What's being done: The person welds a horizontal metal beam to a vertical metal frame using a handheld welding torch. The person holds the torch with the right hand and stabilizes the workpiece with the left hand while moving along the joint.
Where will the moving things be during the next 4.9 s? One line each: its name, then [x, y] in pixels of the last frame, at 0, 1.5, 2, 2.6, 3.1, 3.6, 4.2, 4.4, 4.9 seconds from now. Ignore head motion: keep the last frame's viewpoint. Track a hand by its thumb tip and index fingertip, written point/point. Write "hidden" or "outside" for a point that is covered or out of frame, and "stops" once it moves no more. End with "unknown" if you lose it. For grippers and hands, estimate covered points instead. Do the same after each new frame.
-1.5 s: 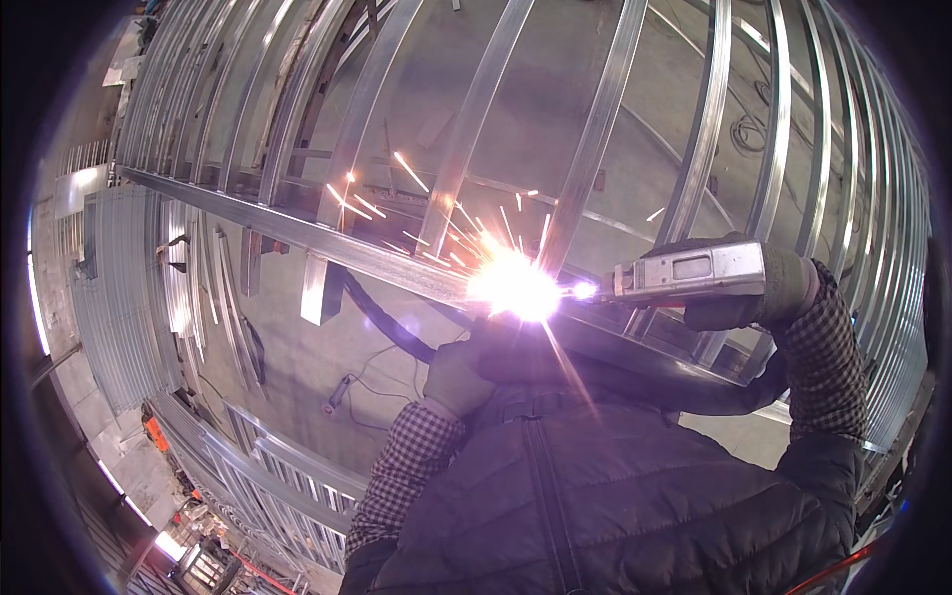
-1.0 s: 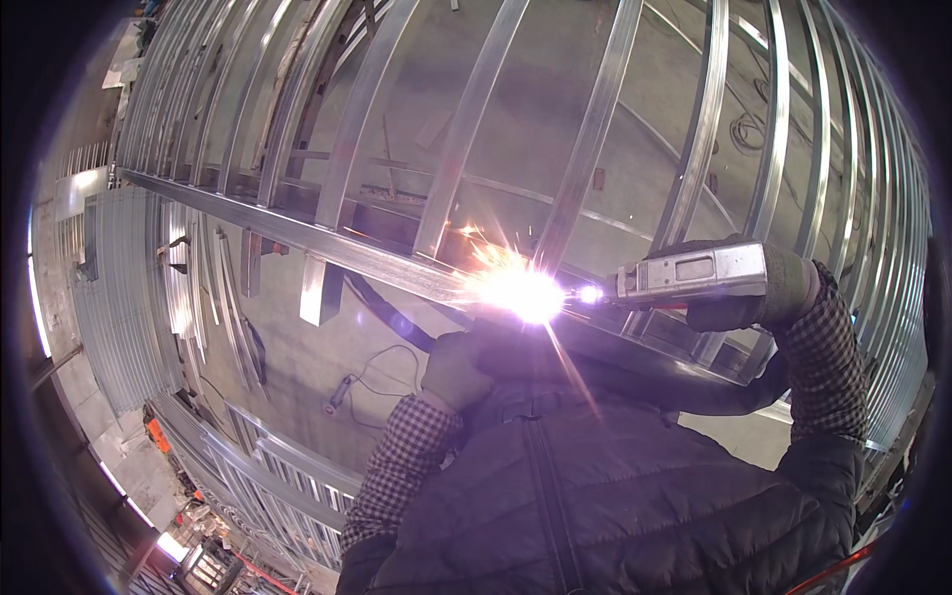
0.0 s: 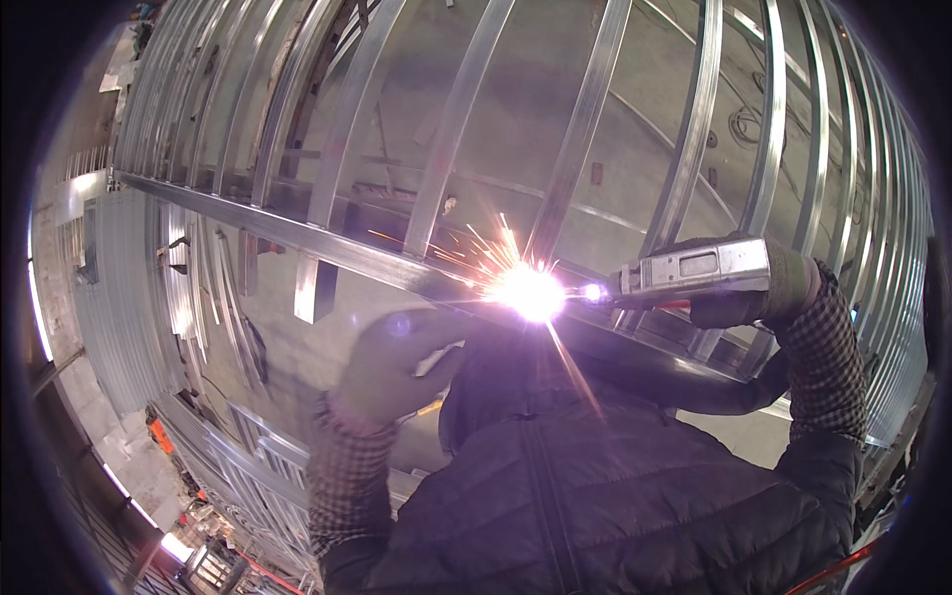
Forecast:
silver handheld welding torch: [687, 272] [785, 326] [875, 391] [867, 327] [778, 287] [745, 292] stops
black sleeved torch cable: [669, 385] [661, 439] [678, 391] [701, 386] [700, 397] [711, 405] stops
left hand: [461, 355]/[474, 322] [307, 506]/[331, 519] [527, 335]/[528, 289] [560, 317]/[551, 301] [609, 381]/[607, 361] [623, 341]/[625, 320] [609, 311]/[604, 287] [593, 291]/[584, 268] [596, 289]/[584, 265]
right hand: [698, 322]/[665, 268] [761, 383]/[765, 324] [826, 446]/[843, 408] [836, 396]/[839, 374] [779, 338]/[767, 310] [755, 345]/[724, 307] stops

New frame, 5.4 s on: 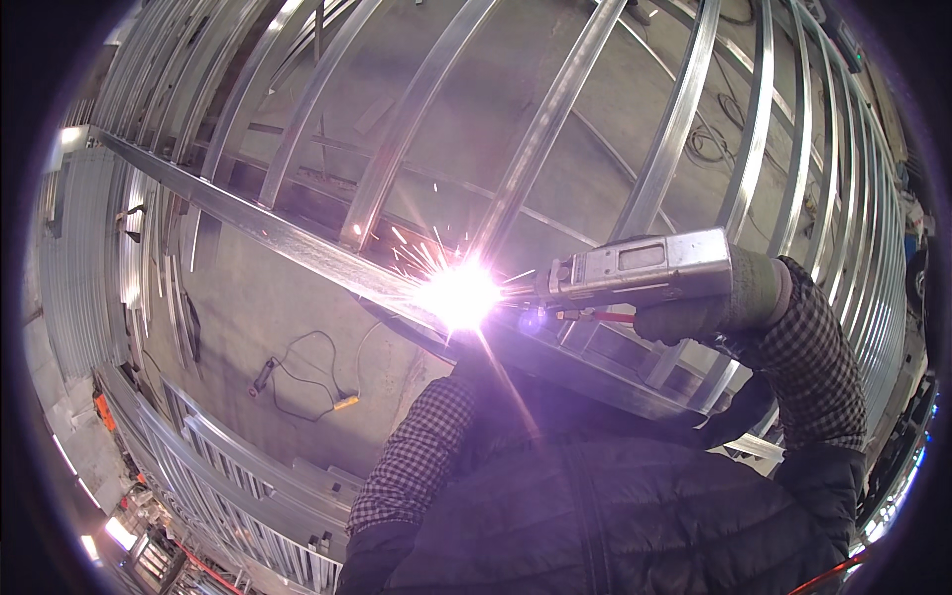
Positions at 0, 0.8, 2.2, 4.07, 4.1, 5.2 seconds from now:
silver handheld welding torch: [631, 271] [635, 276] [702, 334] [699, 333] [700, 333] [752, 366]
black sleeved torch cable: [625, 422] [622, 422] [633, 438] [644, 442] [644, 442] [655, 475]
left hand: [490, 278]/[477, 250] [503, 285]/[488, 254] [543, 398]/[539, 364] [563, 335]/[551, 301] [563, 336]/[551, 302] [568, 439]/[587, 421]
right hand: [643, 335]/[604, 288] [668, 340]/[616, 288] [705, 385]/[680, 333] [705, 382]/[687, 344] [705, 381]/[687, 346] [749, 405]/[744, 387]

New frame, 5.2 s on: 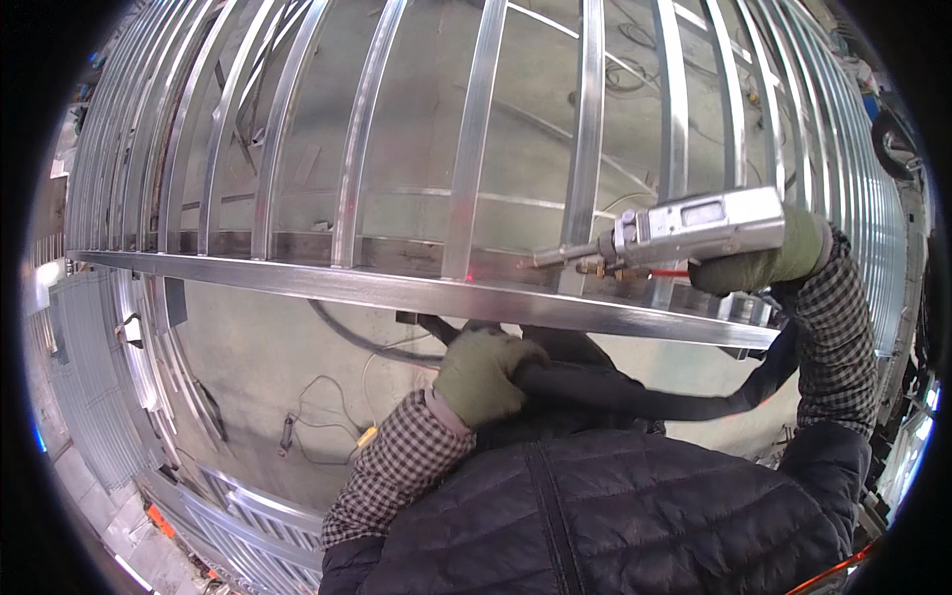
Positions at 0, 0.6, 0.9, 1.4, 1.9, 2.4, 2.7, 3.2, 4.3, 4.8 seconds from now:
silver handheld welding torch: [687, 231] [687, 247] [686, 244] [682, 245] [679, 246] [683, 246] [686, 247] [681, 245] [794, 311] [760, 267]
black sleeved torch cable: [640, 400] [694, 393] [691, 385] [690, 380] [684, 380] [684, 381] [685, 380] [698, 381] [725, 422] [753, 375]
left hand: [525, 385]/[539, 361] [599, 396]/[613, 367] [598, 385]/[609, 358] [598, 384]/[601, 366] [595, 379]/[590, 371] [597, 380]/[594, 369] [596, 381]/[597, 368] [600, 379]/[605, 357] [642, 407]/[660, 375] [683, 390]/[694, 357]
right hand: [705, 276]/[690, 259] [708, 294]/[665, 253] [706, 290]/[662, 249] [699, 286]/[666, 257] [701, 284]/[665, 259] [701, 286]/[673, 263] [704, 285]/[677, 261] [704, 285]/[668, 257] [791, 362]/[779, 310] [768, 307]/[744, 269]

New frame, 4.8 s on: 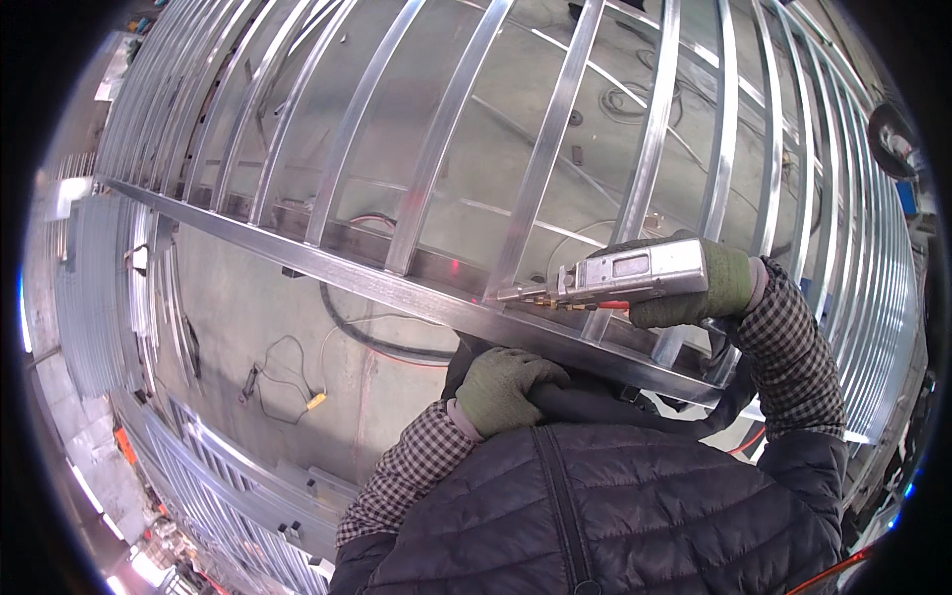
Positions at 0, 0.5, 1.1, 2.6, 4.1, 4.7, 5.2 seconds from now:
silver handheld welding torch: [625, 275] [617, 276] [616, 275] [626, 278] [701, 326] stops
black sleeved torch cable: [640, 418] [639, 413] [642, 414] [640, 415] [685, 438] stops
left hand: [543, 410]/[563, 377] [544, 405]/[560, 375] [548, 408]/[554, 370] [549, 400]/[550, 374] [590, 427]/[613, 394] [586, 426]/[608, 395] [599, 420]/[597, 401]
right hand: [634, 328]/[599, 274] [630, 324]/[595, 277] [629, 324]/[592, 275] [644, 330]/[605, 281] [707, 365]/[684, 325] stops

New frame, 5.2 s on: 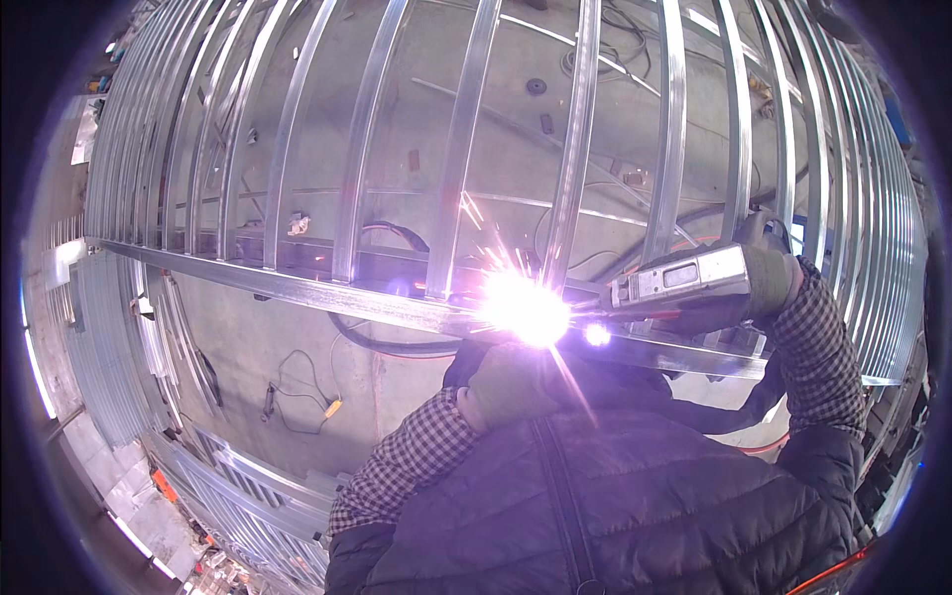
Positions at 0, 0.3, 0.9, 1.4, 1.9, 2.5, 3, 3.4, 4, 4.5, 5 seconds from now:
silver handheld welding torch: [672, 284] [673, 284] [677, 283] [682, 285] [686, 284] [693, 286] [734, 354] [764, 442] [815, 402] [793, 349] [752, 307]
black sleeved torch cable: [669, 412] [669, 413] [672, 414] [672, 415] [673, 415] [671, 419] [637, 461] [633, 503] [730, 479] [750, 442] [764, 428]
left hand: [575, 401]/[573, 380] [575, 396]/[567, 378] [573, 402]/[551, 377] [561, 395]/[550, 373] [566, 390]/[559, 370] [555, 387]/[556, 371] [540, 430]/[570, 401] [563, 459]/[590, 437] [669, 454]/[682, 429] [680, 431]/[698, 403] [689, 425]/[707, 396]
right hand: [684, 332]/[655, 289] [683, 330]/[653, 288] [687, 328]/[659, 292] [694, 329]/[671, 306] [703, 330]/[679, 301] [699, 330]/[682, 298] [727, 391]/[722, 353] [743, 468]/[748, 442] [801, 430]/[809, 390] [790, 386]/[781, 346] [762, 348]/[738, 312]

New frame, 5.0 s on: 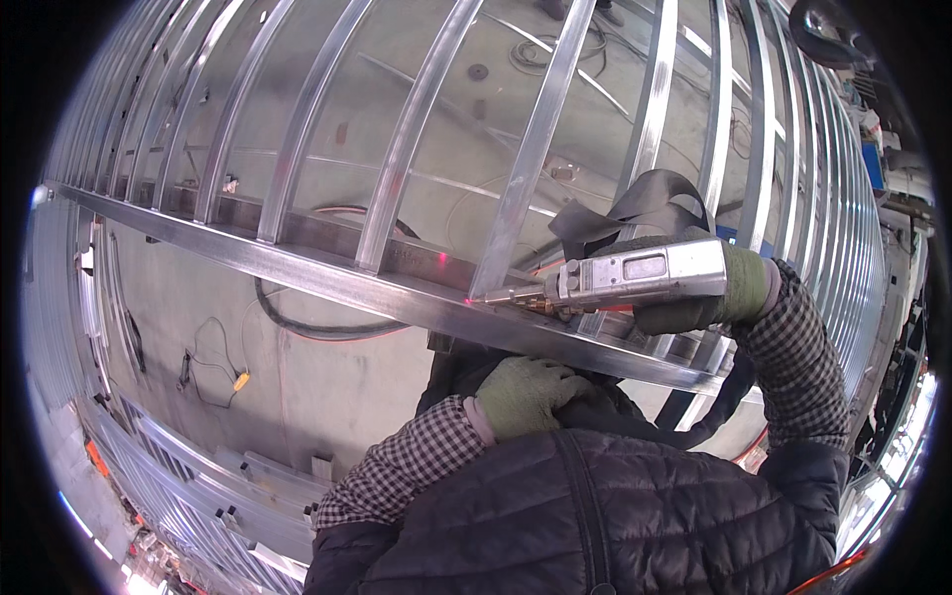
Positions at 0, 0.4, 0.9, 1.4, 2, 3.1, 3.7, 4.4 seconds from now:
silver handheld welding torch: [632, 277] [618, 265] [616, 258] [618, 259] [625, 265] [659, 282] [688, 308] [689, 307]
black sleeved torch cable: [662, 437] [658, 424] [660, 414] [659, 411] [657, 413] [656, 421] [677, 420] [677, 419]
left hand: [564, 423]/[589, 391] [581, 428]/[583, 386] [575, 412]/[580, 379] [576, 410]/[580, 379] [567, 409]/[580, 374] [562, 419]/[585, 386] [584, 418]/[605, 384] [583, 415]/[599, 381]
right hand: [645, 330]/[611, 280] [634, 313]/[598, 268] [637, 308]/[599, 263] [635, 309]/[596, 268] [642, 315]/[607, 270] [675, 332]/[647, 286] [697, 350]/[672, 310] [696, 349]/[670, 311]

